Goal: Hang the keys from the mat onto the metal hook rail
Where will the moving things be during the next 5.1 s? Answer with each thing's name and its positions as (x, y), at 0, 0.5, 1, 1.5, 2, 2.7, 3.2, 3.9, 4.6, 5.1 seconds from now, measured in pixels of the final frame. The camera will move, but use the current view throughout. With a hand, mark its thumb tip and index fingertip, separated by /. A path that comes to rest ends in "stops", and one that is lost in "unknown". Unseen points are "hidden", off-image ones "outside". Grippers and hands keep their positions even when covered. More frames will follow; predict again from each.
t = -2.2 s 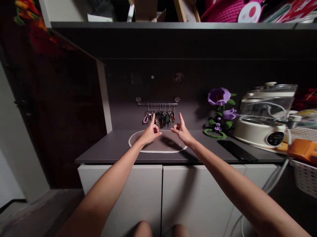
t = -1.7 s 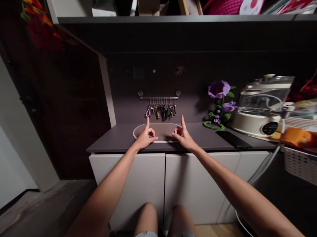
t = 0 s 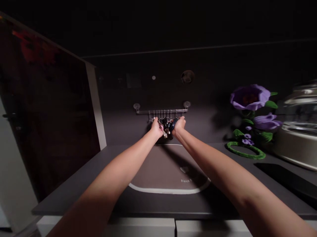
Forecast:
keys with pink loop strap: hidden (161, 113) (148, 149) (138, 148) hidden hidden (131, 160) (137, 154) (140, 145) (133, 140)
keys with tan strap: hidden hidden hidden (142, 157) (129, 166) stops
keys with dark green fob: (171, 126) (168, 113) (167, 132) (164, 161) stops
left hand: (157, 118)/(162, 120) (157, 107)/(159, 108) (148, 142)/(149, 142) (143, 154)/(140, 144) (141, 148)/(138, 149) (133, 147)/(132, 169) (138, 146)/(137, 149) (133, 156)/(141, 151) (136, 149)/(139, 148) (134, 142)/(134, 141)
right hand: (175, 113)/(172, 113) (181, 106)/(178, 108) unknown

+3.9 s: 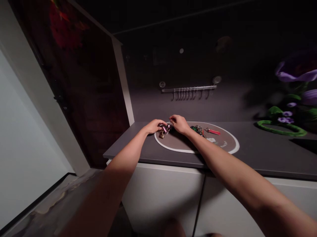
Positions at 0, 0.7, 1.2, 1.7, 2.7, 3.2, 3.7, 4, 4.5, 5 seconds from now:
keys with pink loop strap: (165, 128) (168, 121) (162, 116) (162, 116) (171, 118) (173, 115) (172, 103) (172, 105) stops
left hand: (162, 129)/(168, 126) (165, 124)/(167, 123) (164, 118)/(163, 117) (165, 118)/(162, 116) (165, 119)/(166, 120) (165, 120)/(166, 124) (165, 120)/(165, 124) (165, 120)/(165, 124) (165, 121)/(166, 124) (165, 123)/(167, 124)
right hand: (171, 120)/(168, 119) (173, 119)/(170, 119) (169, 120)/(167, 119) (168, 119)/(167, 120) (175, 109)/(175, 111) (177, 104)/(177, 106) (177, 96)/(177, 96) (176, 98)/(175, 98) (175, 103)/(175, 101) (175, 111)/(176, 107)

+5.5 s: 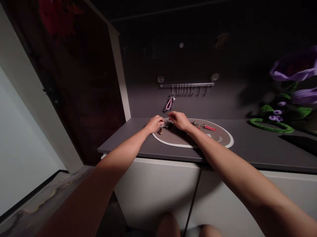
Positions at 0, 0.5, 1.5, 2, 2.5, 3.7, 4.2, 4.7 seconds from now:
keys with tan strap: (160, 130) (160, 130) (163, 124) (164, 125) (165, 123) (175, 100) stops
left hand: (163, 122)/(164, 123) (161, 119)/(162, 121) (162, 111)/(161, 112) (164, 111)/(163, 113) (160, 113)/(161, 117) (164, 117)/(164, 121) stops
right hand: (170, 118)/(167, 116) (169, 118)/(165, 116) (166, 115)/(164, 116) (166, 115)/(166, 116) (170, 111)/(170, 113) (180, 92)/(179, 93) unknown

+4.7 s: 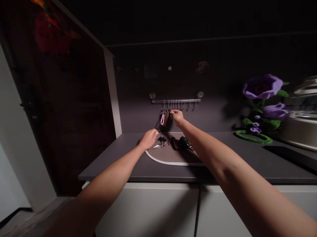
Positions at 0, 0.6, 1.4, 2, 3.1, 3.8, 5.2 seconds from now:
silver key bunch: (158, 145) (158, 145) (159, 144) (161, 138) (172, 128) (173, 112) (173, 116)
left hand: (157, 132)/(158, 136) (160, 136)/(161, 138) (163, 140)/(163, 142) (161, 132)/(159, 134) (169, 122)/(169, 124) (162, 130)/(163, 133) (160, 129)/(162, 131)
right hand: (169, 111)/(168, 111) (168, 124)/(166, 121) (168, 140)/(165, 140) (164, 137)/(163, 137) (172, 123)/(172, 125) (175, 107)/(175, 106) (174, 116)/(175, 113)

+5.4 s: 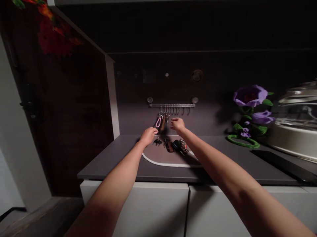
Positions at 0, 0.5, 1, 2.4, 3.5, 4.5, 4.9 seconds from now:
black-headed key bunch: (158, 142) (158, 142) (158, 142) (161, 139) (161, 137) (172, 118) (171, 116)
left hand: (156, 132)/(159, 133) (157, 137)/(159, 136) (158, 138)/(156, 139) (161, 133)/(160, 130) (162, 131)/(160, 128) (158, 133)/(160, 135) (158, 134)/(160, 136)
right hand: (171, 122)/(171, 120) (165, 135)/(164, 135) (163, 137)/(162, 138) (162, 135)/(161, 135) (162, 132)/(162, 133) (173, 114)/(173, 115) (172, 111)/(171, 111)

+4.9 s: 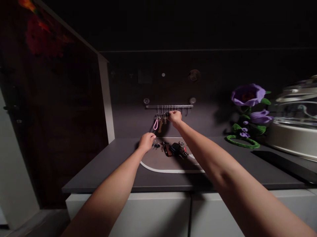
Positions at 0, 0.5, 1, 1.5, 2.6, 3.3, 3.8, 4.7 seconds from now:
small key bunch: (157, 145) (157, 145) (157, 145) (157, 145) (154, 143) (157, 138) (158, 138) (166, 130)
right hand: (170, 112)/(168, 112) (169, 115)/(168, 116) (170, 118)/(170, 118) (163, 135)/(161, 135) (161, 140)/(160, 141) (160, 136)/(159, 135) (159, 136)/(159, 135) (165, 129)/(166, 130)

